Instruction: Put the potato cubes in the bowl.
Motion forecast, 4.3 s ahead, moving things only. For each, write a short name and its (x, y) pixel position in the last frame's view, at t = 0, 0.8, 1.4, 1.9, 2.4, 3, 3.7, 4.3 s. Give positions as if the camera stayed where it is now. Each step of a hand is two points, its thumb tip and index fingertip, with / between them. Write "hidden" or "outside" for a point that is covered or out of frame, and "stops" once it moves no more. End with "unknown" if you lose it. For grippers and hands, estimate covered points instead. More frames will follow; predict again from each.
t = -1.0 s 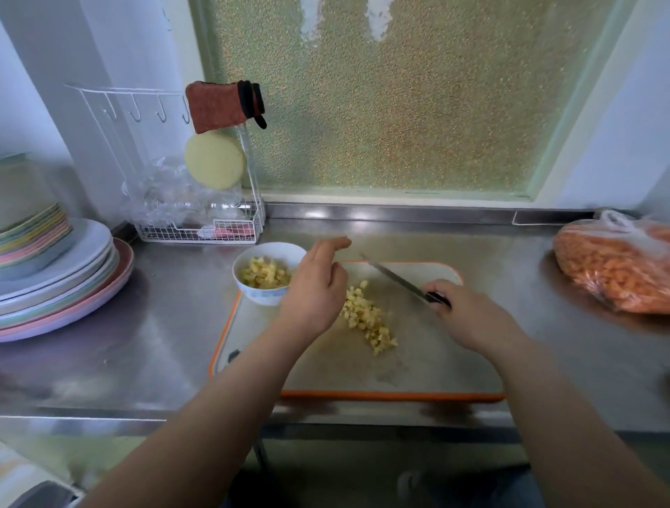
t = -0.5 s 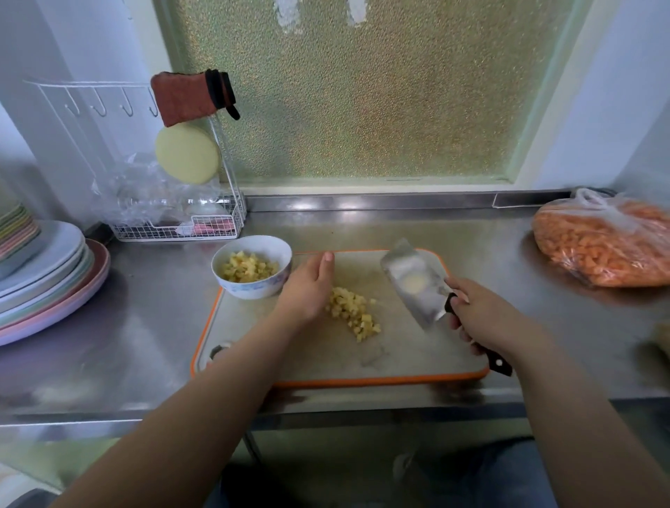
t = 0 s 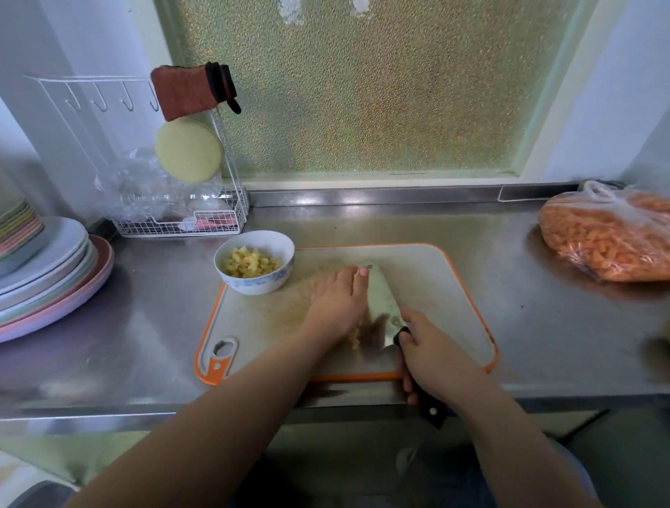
cleaver with black handle: (389, 317) (345, 256) (289, 260) (314, 228) (294, 213) (372, 277) (398, 304) (346, 334)
pile of yellow potato cubes: (356, 333) hidden hidden (245, 266) stops
left hand: (361, 270)/(360, 278) (335, 218)/(326, 213) (271, 223)/(270, 226) (247, 228)/(259, 224) (267, 261)/(272, 239) (242, 275)/(246, 282) (306, 286)/(309, 300) (316, 281)/(327, 290)
right hand: (401, 325)/(392, 306) (346, 256)/(337, 241) (295, 253)/(291, 235) (329, 234)/(324, 213) (306, 218)/(306, 198) (385, 279)/(382, 265) (413, 304)/(406, 293) (345, 349)/(348, 344)

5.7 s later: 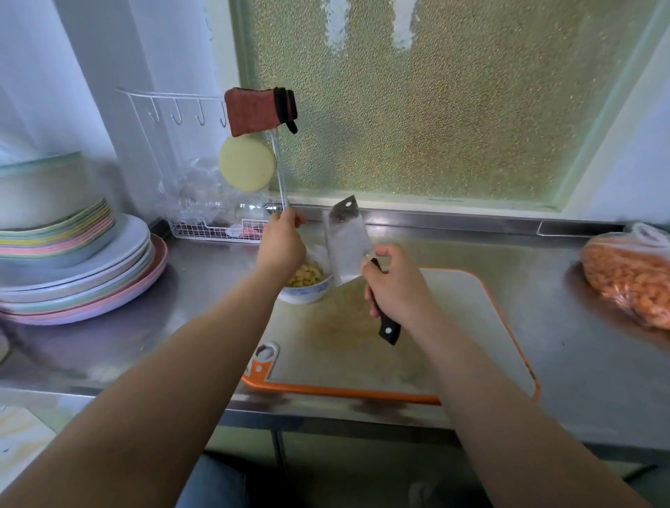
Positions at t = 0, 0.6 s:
cleaver with black handle: (356, 253) (418, 294)
left hand: (289, 238)/(301, 224) (309, 247)/(322, 247)
right hand: (365, 257)/(369, 249) (442, 323)/(433, 304)

